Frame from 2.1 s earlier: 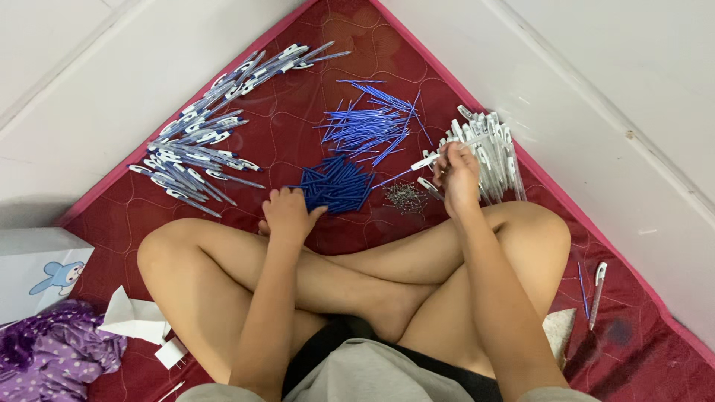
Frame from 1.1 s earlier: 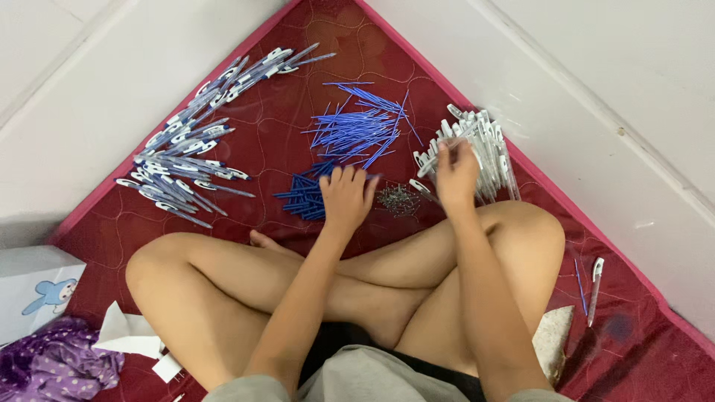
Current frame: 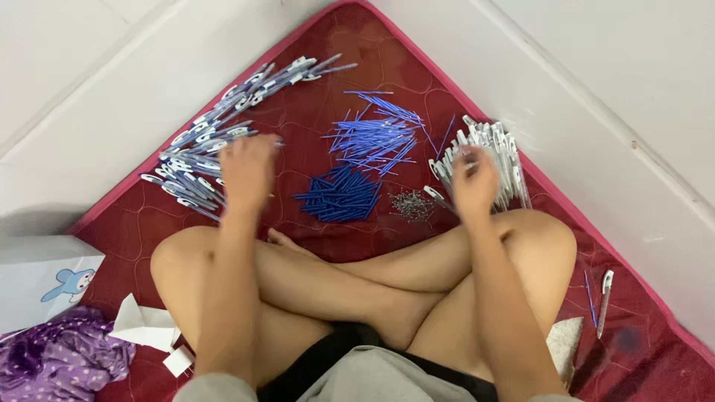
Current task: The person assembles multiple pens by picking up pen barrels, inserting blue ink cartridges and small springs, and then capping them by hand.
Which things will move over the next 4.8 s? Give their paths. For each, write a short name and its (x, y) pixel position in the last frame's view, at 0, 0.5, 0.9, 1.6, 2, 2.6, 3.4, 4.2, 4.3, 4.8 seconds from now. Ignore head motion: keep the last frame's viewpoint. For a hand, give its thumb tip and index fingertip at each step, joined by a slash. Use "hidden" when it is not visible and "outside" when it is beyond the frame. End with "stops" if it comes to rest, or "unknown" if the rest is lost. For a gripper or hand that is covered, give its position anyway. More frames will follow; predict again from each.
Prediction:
clear pen with white clip: (259, 143) (395, 213) (401, 214) (435, 189) (412, 195) (439, 193) (496, 152) hidden hidden hidden
clear pen with white clip: hidden hidden hidden hidden hidden hidden hidden (379, 204) (382, 203) (410, 196)
thin blue ink refill: hidden hidden hidden (402, 189) (385, 192) (380, 197) hidden hidden hidden hidden
left hand: (273, 149)/(276, 138) (377, 207)/(377, 195) (377, 213)/(379, 215) (327, 195)/(326, 205) (389, 193)/(384, 172) (390, 200)/(371, 199) (250, 172)/(251, 169) (359, 197)/(361, 182) (356, 195)/(363, 191) (331, 187)/(335, 200)
right hand: (458, 159)/(462, 150) (386, 214)/(385, 203) (394, 219)/(394, 211) (424, 194)/(424, 185) (407, 200)/(405, 192) (429, 199)/(427, 195) (489, 159)/(498, 143) (381, 205)/(375, 206) (386, 204)/(379, 206) (409, 197)/(406, 191)

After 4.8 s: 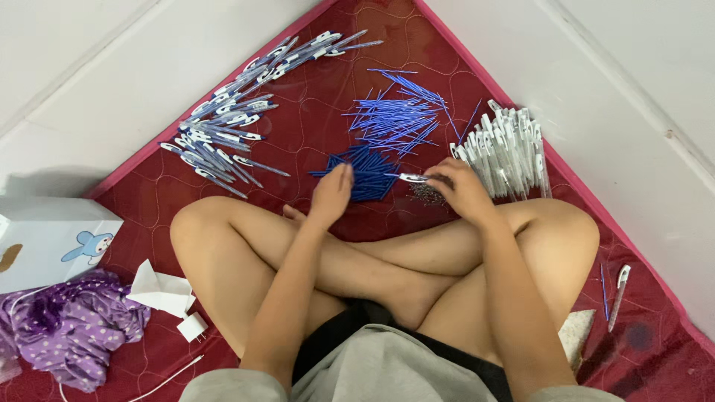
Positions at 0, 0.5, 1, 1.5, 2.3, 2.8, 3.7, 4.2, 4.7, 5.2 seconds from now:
clear pen with white clip: (428, 180) (423, 180) (455, 183) (459, 173) (515, 138) (518, 138) hidden hidden hidden hidden
clear pen with white clip: (260, 165) (260, 165) (260, 165) (260, 165) (260, 165) (262, 172) (402, 180) (400, 178) (446, 163) (423, 174)
thin blue ink refill: (392, 175) (393, 177) (403, 185) (400, 181) (379, 125) hidden hidden hidden hidden hidden
left hand: (349, 166)/(351, 181) (388, 175)/(379, 159) (401, 180)/(380, 187) (407, 193)/(379, 178) (404, 137)/(379, 126) (273, 165)/(275, 166) (372, 177)/(367, 175) (372, 163)/(363, 183) (338, 154)/(337, 173) (391, 174)/(390, 155)
right hand: (428, 180)/(424, 175) (424, 184)/(421, 177) (456, 185)/(450, 179) (463, 178)/(459, 170) (508, 151)/(516, 135) (500, 147)/(514, 134) (421, 180)/(415, 179) (415, 185)/(409, 181) (464, 162)/(459, 158) (439, 174)/(433, 171)

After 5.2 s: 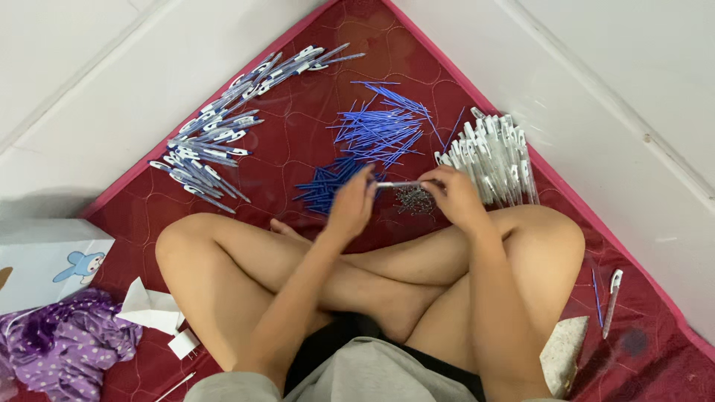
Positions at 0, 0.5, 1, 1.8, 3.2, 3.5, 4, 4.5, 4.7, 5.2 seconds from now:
clear pen with white clip: (404, 184) (434, 190) (507, 160) (519, 154) hidden hidden hidden hidden hidden hidden
clear pen with white clip: hidden hidden hidden hidden (413, 182) (461, 160) (439, 166) (438, 168) (442, 169) (450, 164)
thin blue ink refill: (374, 185) (382, 191) (368, 126) hidden hidden hidden hidden hidden hidden hidden
thin blue ink refill: hidden hidden hidden hidden hidden (423, 175) (402, 180) (396, 184) (393, 188) (379, 184)
left hand: (374, 184)/(373, 166) (393, 192)/(373, 194) (384, 137)/(373, 119) (244, 169)/(246, 173) (381, 194)/(382, 225) (371, 192)/(374, 219) (352, 188)/(331, 185) (385, 179)/(383, 194) (388, 184)/(375, 193) (388, 186)/(367, 184)
right hand: (422, 183)/(417, 180) (449, 188)/(443, 183) (496, 149)/(499, 147) (499, 150)/(510, 148) (417, 176)/(405, 180) (481, 152)/(464, 154) (456, 159)/(441, 160) (451, 161)/(436, 163) (449, 162)/(438, 168) (454, 157)/(446, 160)

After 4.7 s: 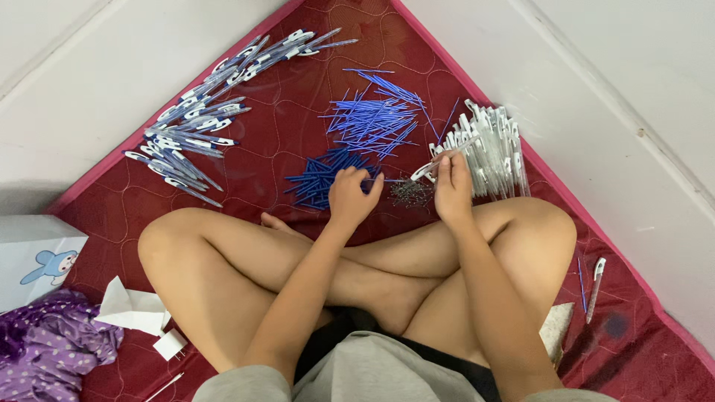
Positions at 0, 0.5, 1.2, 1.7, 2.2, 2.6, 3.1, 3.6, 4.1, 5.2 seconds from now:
clear pen with white clip: (439, 162) (447, 157) (505, 147) (510, 149) hidden hidden hidden hidden hidden hidden
clear pen with white clip: hidden hidden hidden hidden (293, 153) (385, 208) (401, 194) (416, 183) (414, 185) (452, 196)
thin blue ink refill: (389, 181) (375, 177) hidden hidden hidden hidden hidden hidden hidden hidden
thin blue ink refill: hidden hidden hidden hidden hidden hidden hidden (371, 172) (373, 175) (351, 143)
left hand: (384, 177)/(369, 186) (384, 179)/(362, 177) (244, 139)/(242, 142) (206, 182)/(210, 172) (303, 161)/(307, 156) (381, 217)/(374, 191) (369, 189)/(368, 192) (323, 159)/(326, 169) (346, 172)/(321, 159) (366, 142)/(352, 148)
right hand: (447, 155)/(435, 161) (452, 149)/(443, 153) (490, 137)/(500, 143) (503, 139)/(510, 136) (411, 173)/(416, 166) (389, 211)/(390, 208) (419, 200)/(416, 196) (429, 194)/(427, 185) (430, 195)/(428, 187) (470, 202)/(465, 192)

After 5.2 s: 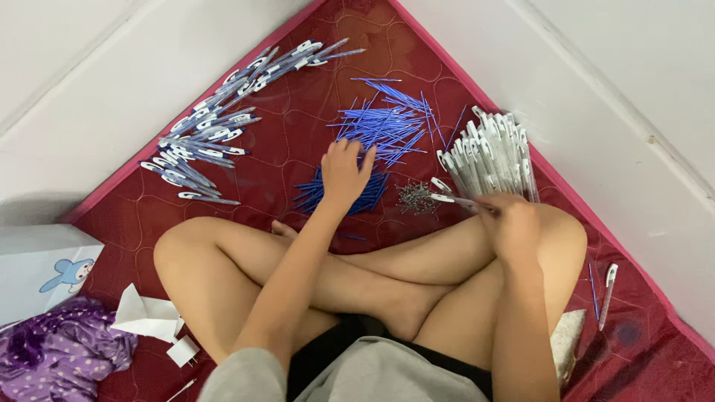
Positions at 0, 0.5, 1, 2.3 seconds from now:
clear pen with white clip: (461, 202) (526, 127) (523, 154) hidden
clear pen with white clip: (209, 199) (209, 199) (208, 215) (416, 184)
left hand: (375, 149)/(361, 156) (257, 187)/(259, 176) (242, 199)/(237, 193) (379, 195)/(379, 214)
right hand: (480, 208)/(475, 198) (532, 136)/(538, 128) (508, 159)/(520, 150) (418, 177)/(408, 180)

